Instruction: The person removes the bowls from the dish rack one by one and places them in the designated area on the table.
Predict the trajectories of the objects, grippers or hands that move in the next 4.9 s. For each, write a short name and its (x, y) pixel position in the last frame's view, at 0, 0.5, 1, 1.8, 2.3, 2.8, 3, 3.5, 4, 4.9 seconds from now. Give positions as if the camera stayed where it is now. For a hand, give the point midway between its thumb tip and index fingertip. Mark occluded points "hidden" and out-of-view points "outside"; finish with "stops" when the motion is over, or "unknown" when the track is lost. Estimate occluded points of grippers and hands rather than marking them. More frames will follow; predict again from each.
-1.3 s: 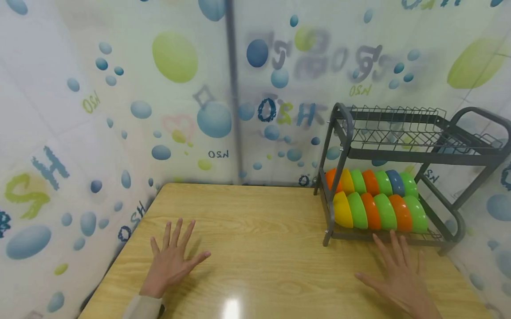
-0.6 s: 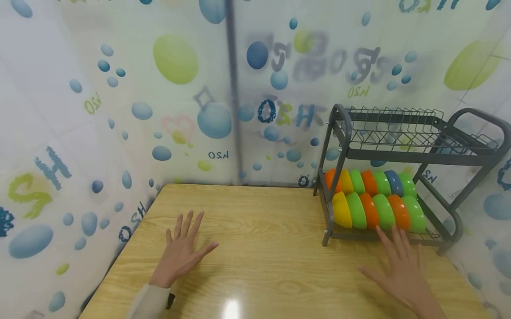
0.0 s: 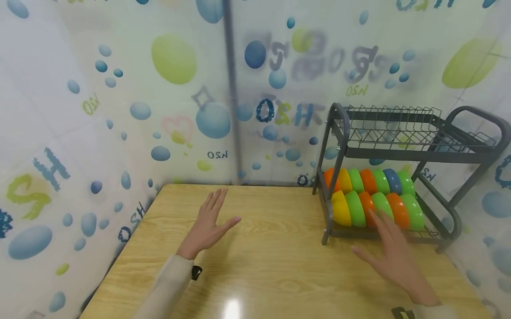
yellow plastic bowl: (340, 208) (340, 208) (340, 208) (340, 208) (341, 207) (346, 207) (346, 206) (348, 203) (352, 200) (350, 206)
left hand: (228, 203) (262, 183) (297, 170) (338, 157) (339, 160) (339, 161) (339, 161) (338, 162) (338, 162) (310, 163)
right hand: (358, 227) (348, 215) (343, 209) (342, 209) (345, 209) (352, 207) (354, 206) (358, 204) (362, 200) (365, 214)

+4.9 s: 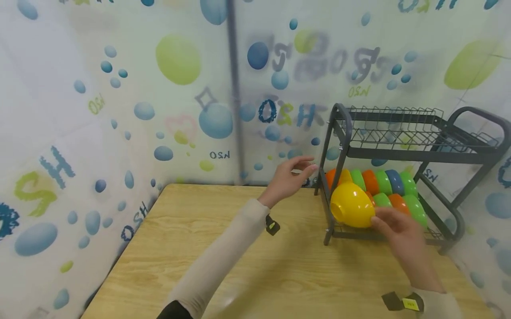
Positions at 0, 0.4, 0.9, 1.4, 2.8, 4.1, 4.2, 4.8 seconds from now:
yellow plastic bowl: (352, 206) (333, 209) (309, 215) (300, 218) (277, 188) (264, 192) stops
left hand: (312, 163) (303, 177) (299, 214) (287, 236) (272, 202) (261, 202) stops
right hand: (367, 214) (349, 217) (326, 227) (316, 232) (337, 174) (336, 164) stops

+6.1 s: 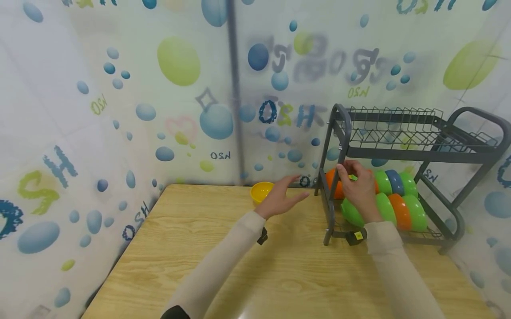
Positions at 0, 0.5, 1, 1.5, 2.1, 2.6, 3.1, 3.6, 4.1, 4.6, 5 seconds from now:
green plastic bowl: (352, 213) (352, 213) (352, 213) (352, 213) (354, 208) (353, 209) (352, 206) (353, 200) (354, 205) (348, 206) (341, 205)
left hand: (300, 184) (319, 169) (336, 159) (340, 159) (339, 161) unknown
right hand: (335, 165) (336, 168) (349, 185) (358, 199) (359, 210) (358, 210) (360, 206) (361, 203) (364, 208) (358, 211) (352, 213)

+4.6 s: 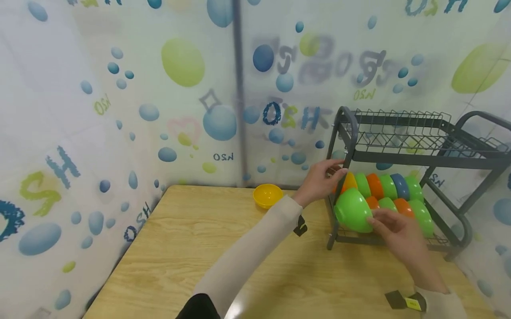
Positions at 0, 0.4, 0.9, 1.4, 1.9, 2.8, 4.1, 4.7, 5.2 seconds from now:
green plastic bowl: (354, 211) (347, 210) (339, 210) (328, 215) (320, 218) (289, 196) (241, 186) (240, 193) (239, 193)
left hand: (342, 166) (335, 175) (329, 200) (317, 228) (314, 236) (283, 211) (240, 194) (239, 202) (239, 204)
right hand: (363, 216) (358, 218) (351, 220) (339, 227) (330, 228) (337, 187) (341, 169) stops

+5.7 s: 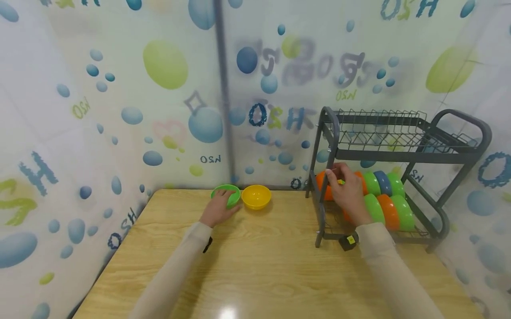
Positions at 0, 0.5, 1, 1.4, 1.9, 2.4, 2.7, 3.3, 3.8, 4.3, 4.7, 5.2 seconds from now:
orange plastic bowl: (348, 216) (348, 216) (348, 216) (348, 216) (348, 216) (348, 216) (349, 210) (349, 210) (351, 207) (350, 206) (344, 207) (335, 212)
left hand: (234, 200) (253, 192) (281, 183) (302, 176) (324, 162) (329, 158) (329, 160) stops
right hand: (325, 169) (324, 169) (324, 169) (326, 171) (343, 183) (357, 198) (360, 207) (362, 212) (367, 210) (367, 209) (362, 211) (355, 214)

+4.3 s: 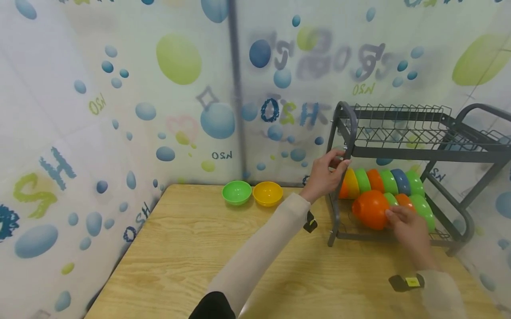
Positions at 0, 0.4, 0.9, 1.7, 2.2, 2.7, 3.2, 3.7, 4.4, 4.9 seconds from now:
orange plastic bowl: (371, 209) (368, 210) (360, 214) (329, 213) (319, 216) (311, 214) (295, 204) (283, 206) (273, 214) (270, 219)
left hand: (345, 158) (345, 159) (342, 160) (319, 205) (304, 226) (298, 226) (287, 218) (277, 221) (266, 228) (264, 233)
right hand: (384, 209) (379, 211) (371, 215) (339, 220) (329, 223) (315, 221) (329, 194) (340, 170) (338, 163) (338, 165)

